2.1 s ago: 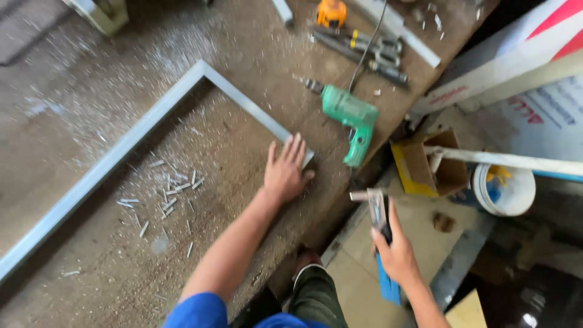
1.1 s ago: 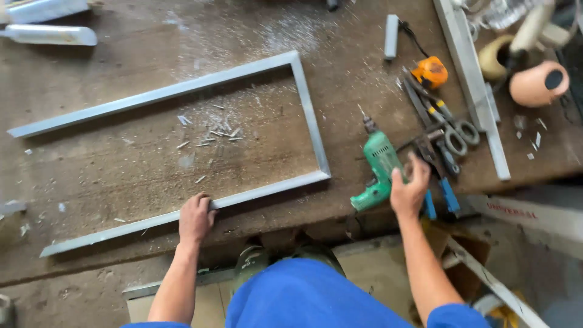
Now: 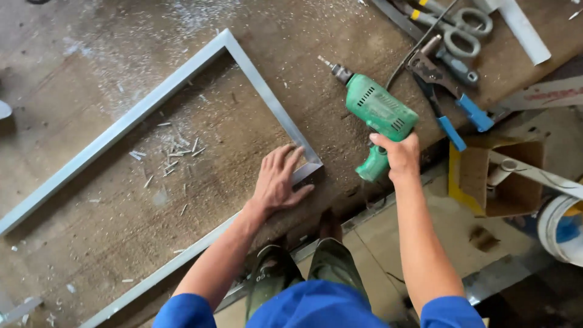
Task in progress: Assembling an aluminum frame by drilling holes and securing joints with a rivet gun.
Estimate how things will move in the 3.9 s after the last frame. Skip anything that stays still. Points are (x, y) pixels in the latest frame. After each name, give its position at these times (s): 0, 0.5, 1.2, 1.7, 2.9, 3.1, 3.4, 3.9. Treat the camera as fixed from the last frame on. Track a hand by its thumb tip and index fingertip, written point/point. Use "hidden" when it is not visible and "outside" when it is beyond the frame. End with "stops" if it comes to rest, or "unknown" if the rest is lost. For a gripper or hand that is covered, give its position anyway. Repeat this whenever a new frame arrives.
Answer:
U-shaped aluminum frame: (128, 120) (148, 117) (165, 117) (168, 115) (187, 104) (204, 104) (193, 101) (202, 103)
green electric drill: (379, 111) (385, 165) (378, 131) (378, 131) (369, 216) (352, 241) (345, 248) (362, 268)
left hand: (313, 189)/(302, 148) (290, 150)/(299, 138) (303, 149)/(306, 147) (308, 148)/(307, 148) (320, 165)/(311, 145) (323, 166)/(340, 147) (336, 140)/(318, 144) (337, 152)/(321, 153)
right hand: (368, 137)/(395, 126) (372, 180)/(395, 171) (309, 174)/(308, 173) (312, 175)/(311, 171) (366, 244)/(369, 219) (350, 263)/(354, 242) (340, 270)/(362, 251) (358, 286)/(367, 278)

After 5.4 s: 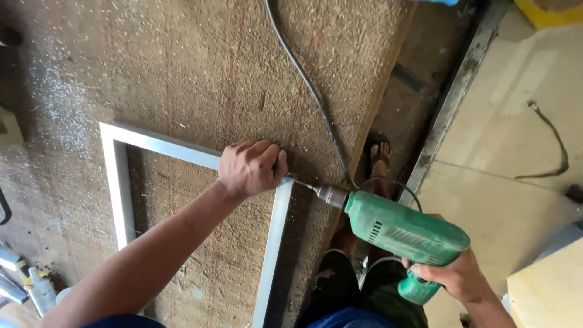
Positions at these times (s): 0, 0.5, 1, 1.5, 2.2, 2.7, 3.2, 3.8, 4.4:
U-shaped aluminum frame: (122, 210) (121, 215) (121, 217) (127, 232) (141, 252) stops
green electric drill: (405, 233) (408, 224) (393, 224) (466, 230) (239, 42) stops
blue-handled rivet gun: (442, 2) (442, 2) (442, 2) (442, 2) outside outside outside outside outside
small silver rivet: hidden hidden hidden hidden hidden hidden (175, 244) outside (184, 278)
left hand: (279, 150)/(272, 168) (277, 150)/(270, 170) (279, 153)/(271, 171) (265, 144)/(259, 161) outside outside outside outside outside
right hand: (413, 266)/(409, 224) (419, 259)/(410, 213) (402, 260)/(401, 211) (484, 277)/(465, 233) outside outside (176, 242)/(184, 240) outside (288, 312)/(270, 244)

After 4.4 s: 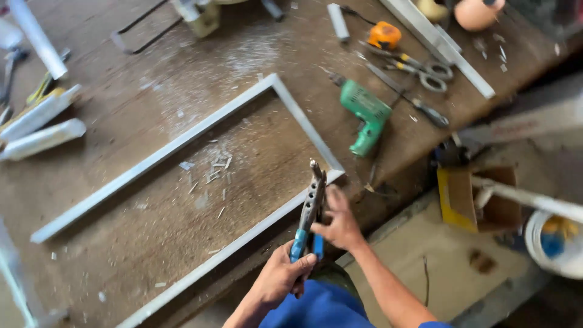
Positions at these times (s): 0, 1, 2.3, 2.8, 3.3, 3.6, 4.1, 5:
U-shaped aluminum frame: (159, 157) (174, 137) (189, 136) (195, 135) (200, 140) (198, 138) (172, 152) (163, 125)
blue-handled rivet gun: (311, 211) (344, 214) (334, 214) (337, 213) (325, 214) (361, 247) (426, 119) (409, 115)
small silver rivet: (312, 161) (353, 176) hidden hidden hidden hidden hidden hidden
left hand: (319, 255)/(308, 258) (347, 155)/(335, 156) (348, 155)/(338, 157) (348, 154)/(337, 157) (349, 155)/(338, 158) (354, 150)/(343, 155) (313, 127)/(299, 136) outside
right hand: (312, 225)/(327, 187) (368, 217)/(339, 205) (329, 218)/(326, 205) (334, 230)/(336, 221) (321, 196)/(318, 206) (356, 227)/(353, 236) (416, 135)/(434, 119) (327, 186)/(319, 156)

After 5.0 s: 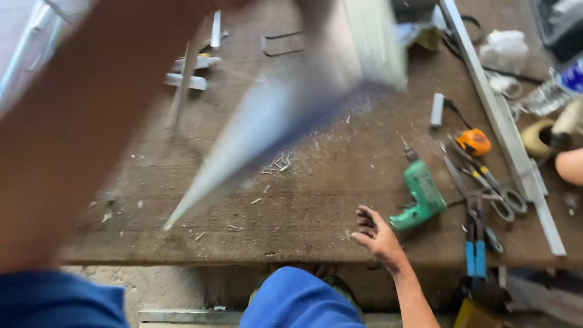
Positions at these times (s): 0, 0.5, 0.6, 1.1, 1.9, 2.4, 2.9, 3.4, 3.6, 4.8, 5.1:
U-shaped aluminum frame: (264, 118) (236, 173) (231, 184) (205, 235) (225, 127) (227, 123) (227, 123) (227, 123) (227, 123) (266, 221) (319, 133)
short mitered aluminum bar: (216, 29) (216, 29) (216, 29) (216, 29) (216, 29) (216, 29) (207, 12) (224, 25) (335, 97) (367, 174) (371, 169)
right hand: (354, 236)/(361, 209) (203, 252)/(190, 177) (183, 221)/(172, 170) (352, 229)/(335, 204) (261, 236)/(261, 210) (268, 184)/(274, 169) (203, 42)/(210, 42) (220, 75)/(222, 65) (276, 147)/(289, 131) (375, 220)/(374, 212) (426, 215)/(453, 215)

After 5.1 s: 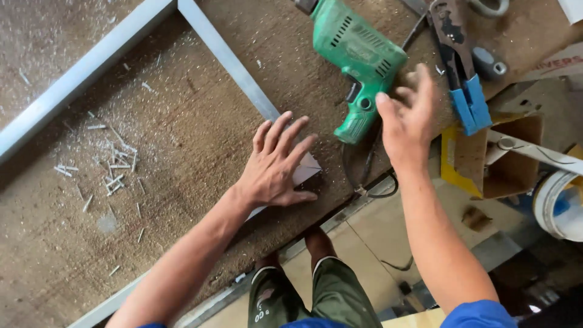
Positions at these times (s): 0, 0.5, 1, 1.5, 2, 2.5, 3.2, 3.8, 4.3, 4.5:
U-shaped aluminum frame: (82, 73) (90, 88) (104, 93) (108, 94) (100, 95) (95, 90) (71, 98) (64, 98) (56, 99) (56, 99)
green electric drill: (358, 50) (361, 88) (371, 241) (346, 260) (341, 255) (350, 255) (359, 254) stops
short mitered aluminum bar: (239, 75) (274, 67) (287, 81) (291, 93) (289, 100) (287, 98) (271, 93) (266, 91) (262, 88) (261, 88)
left hand: (316, 199)/(311, 138) (317, 181)/(316, 146) (316, 181)/(316, 155) (314, 184)/(316, 155) (313, 185)/(315, 157) (316, 184)/(315, 158) (312, 183)/(310, 156) stops
right hand: (372, 96)/(415, 65) (370, 129)/(377, 101) (391, 264)/(367, 238) (358, 281)/(355, 262) (352, 274)/(352, 255) (360, 273)/(359, 252) (361, 275)/(368, 250) stops

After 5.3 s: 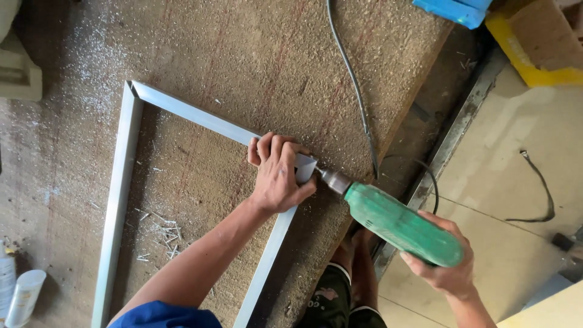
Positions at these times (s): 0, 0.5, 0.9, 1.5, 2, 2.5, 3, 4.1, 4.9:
U-shaped aluminum frame: (115, 214) (122, 218) (123, 226) (122, 247) (122, 247) (122, 247) (122, 247) (120, 215) (116, 209)
green electric drill: (401, 225) (461, 238) (308, 63) (313, 50) stops
blue-handled rivet gun: (451, 11) (451, 11) (451, 11) (318, 92) outside outside outside (351, 250) (346, 241)
small silver rivet: hidden hidden hidden hidden (167, 255) outside outside (326, 173) (323, 171)
left hand: (314, 181)/(300, 155) (315, 182)/(298, 154) (316, 183)/(298, 151) (273, 267)/(291, 213) outside outside outside (335, 195)/(291, 133) (321, 182)/(300, 150)
right hand: (411, 255)/(429, 219) (488, 253)/(464, 234) (320, 58)/(336, 57) (345, 130)/(319, 107) (173, 270)/(178, 257) outside outside (376, 241)/(334, 227) (367, 239)/(330, 218)

